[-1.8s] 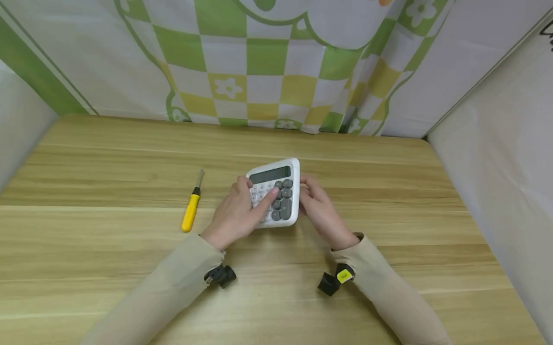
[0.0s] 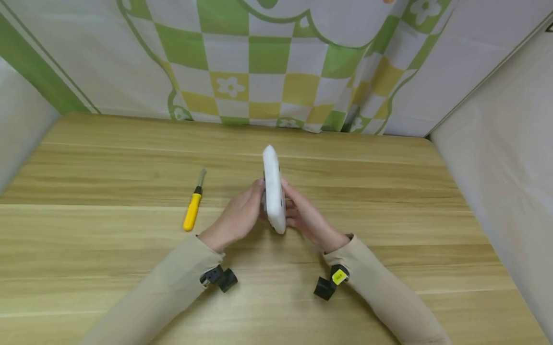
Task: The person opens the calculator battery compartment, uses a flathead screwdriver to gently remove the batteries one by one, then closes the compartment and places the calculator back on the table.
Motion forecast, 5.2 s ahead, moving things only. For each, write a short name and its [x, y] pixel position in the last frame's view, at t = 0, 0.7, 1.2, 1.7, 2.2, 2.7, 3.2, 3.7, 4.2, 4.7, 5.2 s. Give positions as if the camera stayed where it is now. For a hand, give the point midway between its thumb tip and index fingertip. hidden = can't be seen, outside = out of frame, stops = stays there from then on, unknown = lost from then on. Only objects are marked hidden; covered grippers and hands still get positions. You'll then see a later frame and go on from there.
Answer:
white calculator: [274, 190] [273, 190] [273, 190] [272, 193] [272, 198] [272, 202] stops
white battery cover: hidden hidden [277, 171] [276, 174] [274, 178] [274, 183] stops
left hand: [261, 182] [249, 174] [241, 172] [250, 182] [249, 191] [248, 200] stops
right hand: [271, 186] [277, 189] [284, 188] [288, 190] [290, 192] [290, 193] [290, 196] stops

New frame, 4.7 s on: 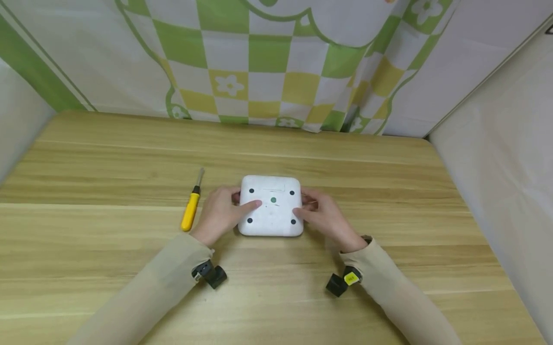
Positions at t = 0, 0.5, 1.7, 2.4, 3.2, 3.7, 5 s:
right hand: [289, 199] [289, 200] [282, 192] [265, 188] [264, 187] [267, 190] [265, 178]

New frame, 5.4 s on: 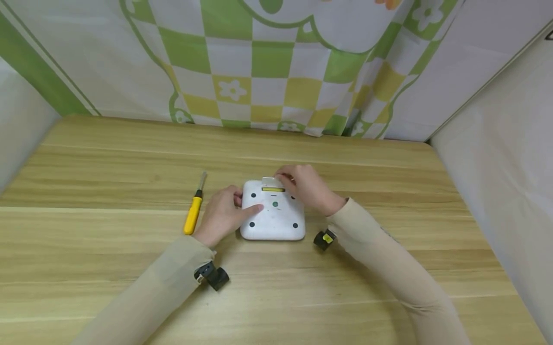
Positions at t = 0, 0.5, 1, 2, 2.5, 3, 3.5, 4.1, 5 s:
white battery cover: [271, 182] [272, 183] [272, 183] [299, 178] [314, 184] [322, 187] [321, 193] stops
right hand: [269, 178] [270, 184] [271, 183] [298, 179] [313, 186] [320, 189] [320, 195] stops

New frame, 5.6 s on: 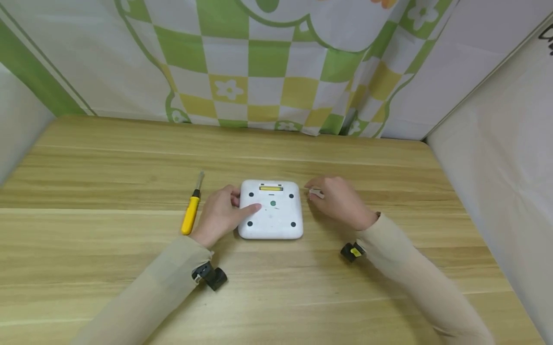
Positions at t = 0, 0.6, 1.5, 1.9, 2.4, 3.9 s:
left hand: [243, 201] [244, 201] [243, 201] [243, 204] [240, 201] [193, 197]
right hand: [299, 191] [283, 195] [278, 202] stops

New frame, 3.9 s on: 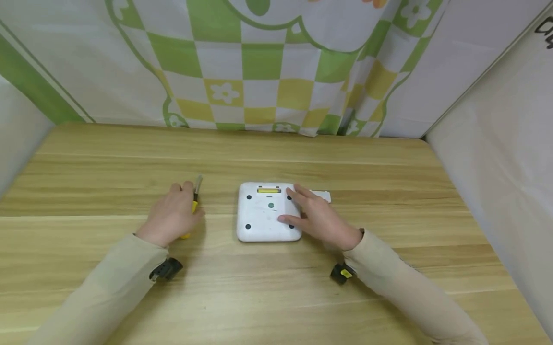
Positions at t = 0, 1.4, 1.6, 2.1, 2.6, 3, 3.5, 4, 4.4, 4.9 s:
yellow-handled screwdriver: [194, 203] [197, 190] [204, 186] [214, 185] [222, 188] [227, 190] [232, 187] [239, 181] [251, 183] [251, 182]
left hand: [190, 201] [189, 194] [194, 191] [202, 190] [218, 188] [224, 191] [228, 192] [235, 186] [235, 182] [237, 180]

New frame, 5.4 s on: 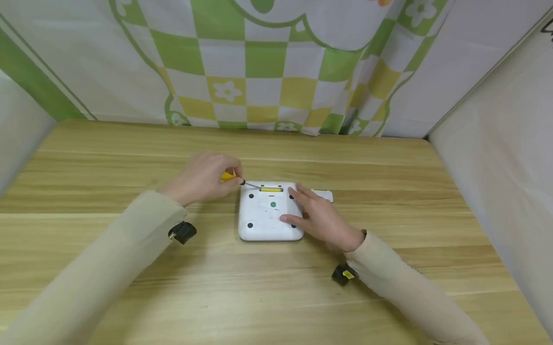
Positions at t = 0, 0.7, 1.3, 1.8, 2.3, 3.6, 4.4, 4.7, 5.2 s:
yellow-handled screwdriver: [232, 178] [223, 186] [226, 181] [223, 186] [221, 191] [241, 191] stops
yellow battery: [271, 190] [271, 189] [271, 185] [269, 189] [269, 188] [271, 187] [271, 185] [271, 174] [275, 144]
left hand: [234, 181] [227, 186] [230, 180] [227, 184] [226, 191] [243, 193] [244, 193] [243, 190] [240, 189]

